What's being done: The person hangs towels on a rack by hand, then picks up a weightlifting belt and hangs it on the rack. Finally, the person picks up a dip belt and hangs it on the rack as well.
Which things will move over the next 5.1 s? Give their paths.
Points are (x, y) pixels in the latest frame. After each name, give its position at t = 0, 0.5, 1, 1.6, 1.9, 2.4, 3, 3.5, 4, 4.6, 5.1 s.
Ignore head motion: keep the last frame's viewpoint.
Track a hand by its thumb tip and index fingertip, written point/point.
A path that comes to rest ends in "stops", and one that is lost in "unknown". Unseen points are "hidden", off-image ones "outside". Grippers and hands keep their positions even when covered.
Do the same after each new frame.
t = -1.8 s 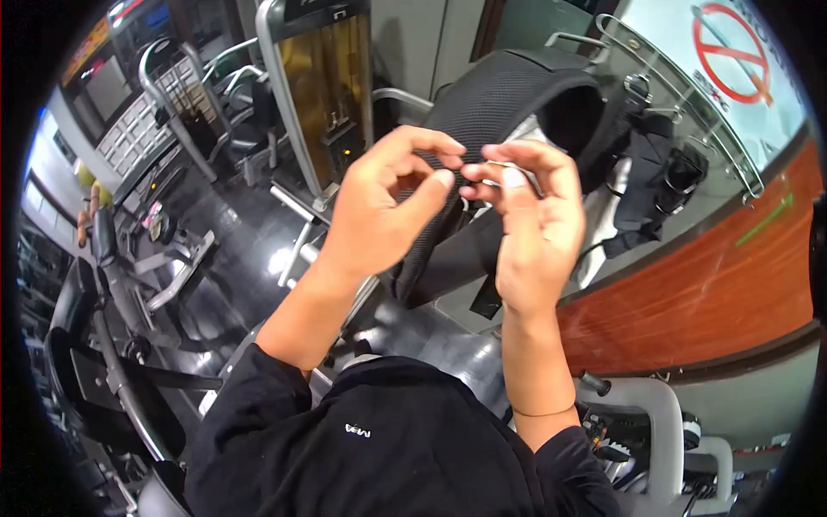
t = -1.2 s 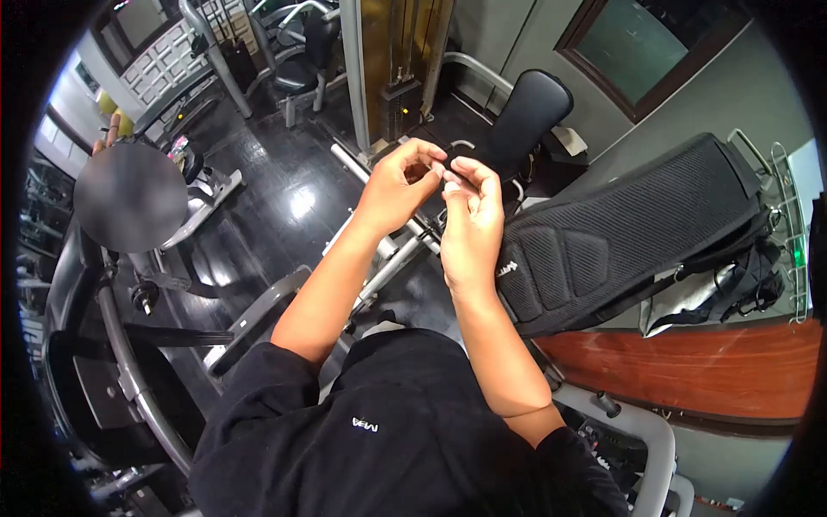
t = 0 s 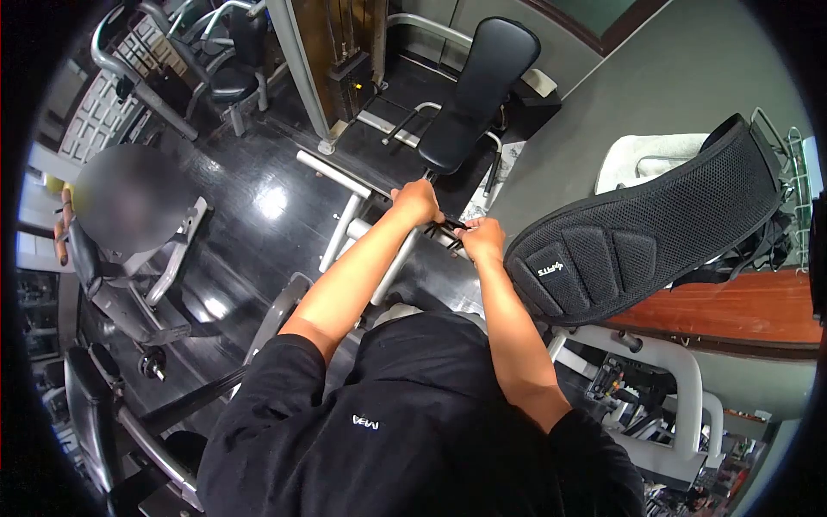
black lifting strap with metal hook: (448, 226) (448, 220) (451, 198) (467, 128) (564, 109) (782, 270) (789, 371) (784, 331) (777, 306) (787, 282) (784, 272)
left hand: (438, 220)/(430, 212) (442, 220)/(433, 214) (439, 197)/(442, 179) (427, 133)/(437, 100) (500, 101)/(515, 49) unknown
right hand: (455, 231)/(468, 228) (465, 220)/(468, 220) (475, 199)/(475, 192) (507, 137)/(507, 118) (634, 140)/(631, 106) (780, 324)/(795, 278) (767, 387)/(774, 362) (783, 349)/(783, 323) (789, 315)/(781, 317) (796, 288)/(789, 287) (793, 272)/(787, 275)

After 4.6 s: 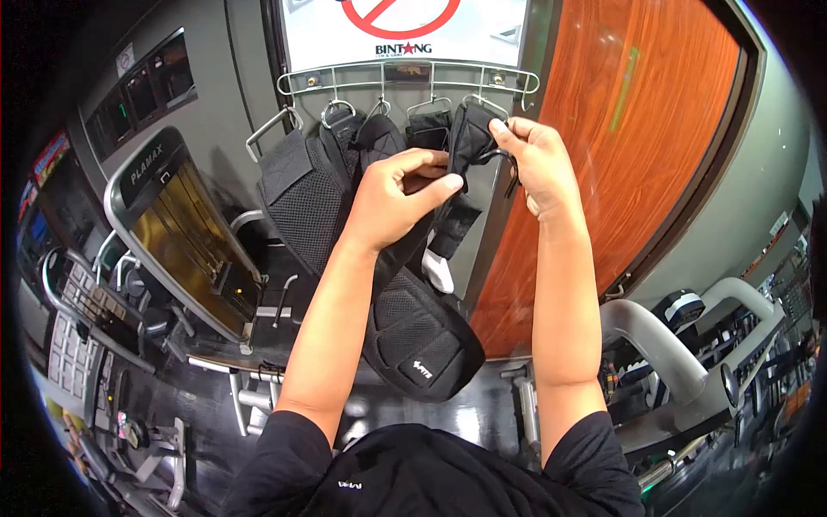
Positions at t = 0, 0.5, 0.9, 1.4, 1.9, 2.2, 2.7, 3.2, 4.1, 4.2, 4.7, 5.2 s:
black lifting strap with metal hook: (470, 145) (464, 143) (470, 154) (466, 163) stops
black lifting strap with metal hook: (313, 368) (313, 368) (313, 368) (313, 368) (313, 368) (313, 368) (313, 368) (309, 373) (268, 314) (259, 303) (258, 307) (278, 304)
left hand: (451, 175)/(448, 168) (448, 190)/(434, 190) (447, 201)/(437, 183) (408, 237)/(405, 214) (213, 254)/(211, 238) (178, 290)/(177, 280) (203, 332)/(204, 325) (253, 370)/(261, 364) (216, 329)/(208, 309) (201, 319)/(193, 305) (171, 302)/(155, 289) (144, 294)/(126, 274)
right hand: (492, 125)/(486, 141) (486, 121)/(485, 134) (504, 138)/(483, 153) (480, 184)/(498, 174) (274, 238)/(285, 213) (204, 282)/(203, 266) (220, 322)/(223, 313) (278, 370)/(270, 367) (234, 307)/(224, 306) (228, 304)/(219, 300) (216, 317)/(211, 308) (224, 328)/(227, 305)

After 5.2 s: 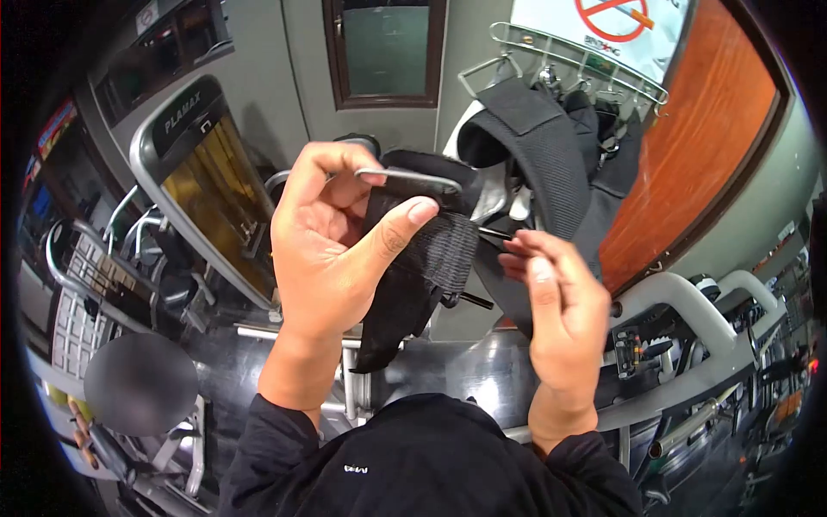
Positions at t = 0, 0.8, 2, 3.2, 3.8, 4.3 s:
black lifting strap with metal hook: (433, 252) (681, 169) (639, 154) (617, 151) (617, 151) hidden
left hand: (426, 209)/(374, 175) (730, 132)/(720, 123) (676, 140)/(669, 119) (662, 178)/(665, 155) (409, 297)/(398, 276) (236, 404)/(228, 393)
right hand: (532, 260)/(525, 234) (742, 155)/(735, 142) (678, 122)/(669, 129) (688, 165)/(686, 159) (534, 318)/(518, 291) (309, 295)/(303, 294)

